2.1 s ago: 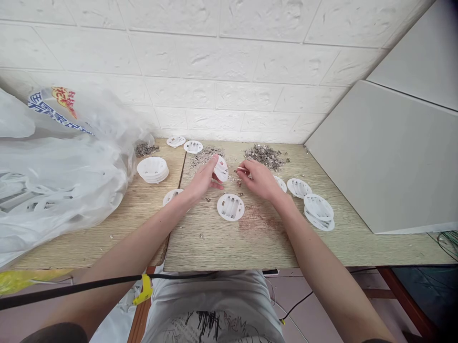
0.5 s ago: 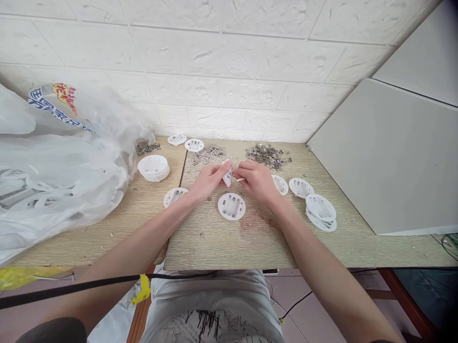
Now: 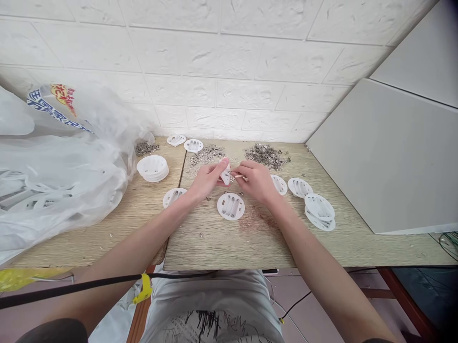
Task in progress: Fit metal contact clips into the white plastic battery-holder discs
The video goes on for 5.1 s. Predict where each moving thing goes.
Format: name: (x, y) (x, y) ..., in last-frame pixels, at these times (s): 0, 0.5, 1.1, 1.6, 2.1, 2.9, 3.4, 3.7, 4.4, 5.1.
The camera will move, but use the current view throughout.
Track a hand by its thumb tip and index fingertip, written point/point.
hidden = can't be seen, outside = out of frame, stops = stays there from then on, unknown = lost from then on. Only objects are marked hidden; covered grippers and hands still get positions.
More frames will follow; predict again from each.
thin wooden stick: (238, 176) (240, 175) (239, 184) (246, 173) (241, 180) (241, 183) (242, 180) (243, 180) (246, 179) (244, 182)
left hand: (231, 158)/(229, 180) (232, 156)/(230, 175) (238, 165)/(236, 180) (231, 156)/(229, 175) (235, 160)/(229, 176) (237, 164)/(235, 177) (231, 157)/(230, 175) (228, 154)/(232, 170) (222, 148)/(233, 162) (236, 166)/(238, 177)
right hand: (235, 173)/(232, 178) (238, 174)/(234, 179) (235, 174)/(235, 183) (238, 169)/(240, 179) (236, 173)/(238, 182) (235, 173)/(237, 183) (237, 173)/(238, 181) (237, 172)/(239, 181) (238, 172)/(241, 181) (239, 176)/(240, 185)

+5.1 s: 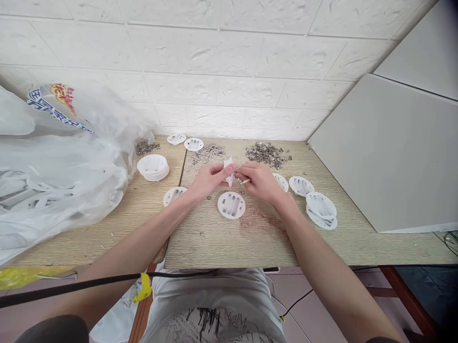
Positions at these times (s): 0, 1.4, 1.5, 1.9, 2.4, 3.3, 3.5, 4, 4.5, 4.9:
white plastic battery-holder disc: (229, 171) (226, 171) (225, 171) (224, 177) (225, 179) (228, 182) (227, 184) (226, 185) stops
thin wooden stick: (245, 181) (239, 172) (239, 172) (244, 170) (237, 170) (240, 167) (238, 170) (236, 173) stops
right hand: (240, 175)/(241, 184) (239, 174)/(240, 179) (239, 174)/(239, 177) (239, 170)/(240, 176) (233, 171)/(232, 172) (232, 172)/(229, 173) (231, 175)/(229, 178) (229, 178)/(229, 184) (230, 179)/(229, 183) (229, 179)/(234, 182)

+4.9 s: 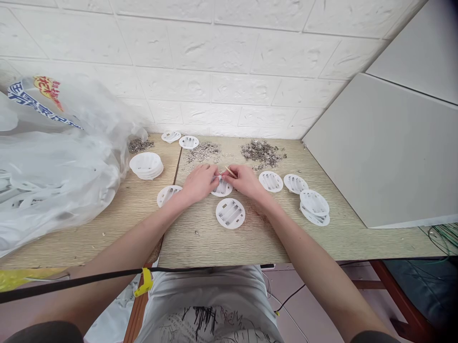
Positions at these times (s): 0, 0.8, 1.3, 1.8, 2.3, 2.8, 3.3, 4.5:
white plastic battery-holder disc: (221, 186) (222, 187) (222, 187) (220, 180) (214, 167) (214, 169) (220, 182) (218, 182)
white plastic battery-holder disc: (230, 213) (230, 213) (231, 215) (229, 206) (228, 200) (234, 193) (229, 178) (220, 181)
thin wooden stick: (230, 171) (229, 173) (227, 177) (230, 175) (233, 180) (243, 170) (239, 162) hidden
left hand: (217, 178)/(217, 179) (215, 179)/(218, 177) (219, 177)/(218, 178) (214, 172)/(221, 164) (212, 156)/(214, 153) (213, 158)/(217, 158) (225, 161)/(228, 171) (224, 159)/(231, 168)
right hand: (224, 177)/(230, 180) (223, 177)/(229, 180) (221, 203)/(222, 185) (224, 194)/(225, 179) (227, 189)/(239, 188) (232, 179)/(237, 181) (229, 164)/(234, 168) (221, 168)/(220, 169)

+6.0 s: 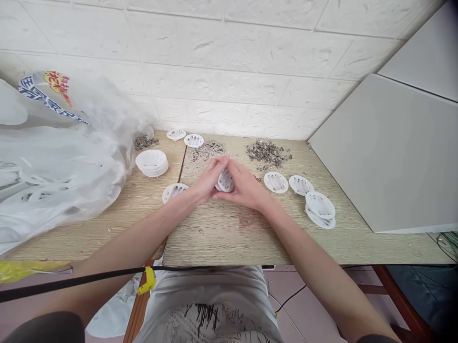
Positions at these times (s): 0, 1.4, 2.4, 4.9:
white plastic battery-holder disc: (224, 181) (279, 181) (275, 183) hidden
white plastic battery-holder disc: (225, 179) (281, 179) (276, 182) hidden
white plastic battery-holder disc: (301, 185) (277, 183) (274, 185) hidden
left hand: (228, 155)/(230, 160) (223, 154)/(225, 157) (224, 155)/(225, 156) (228, 168)/(226, 159)
right hand: (210, 195)/(212, 164) (279, 193)/(264, 176) (268, 196)/(258, 179) (294, 242)/(286, 232)

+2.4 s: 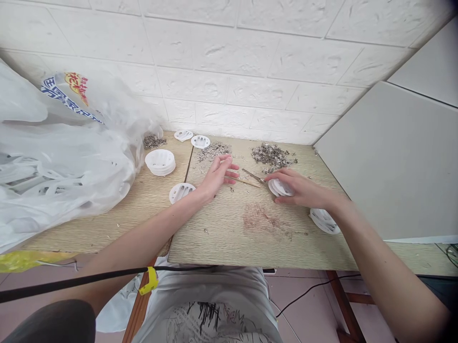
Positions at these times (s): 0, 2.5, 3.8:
loose stack of white plastic discs: (324, 219) (324, 219) (175, 175)
left hand: (231, 157)/(232, 158) (234, 170)/(233, 161) (244, 201)/(251, 208)
right hand: (273, 199)/(264, 182) (298, 247)/(289, 236) (171, 179)/(167, 172)

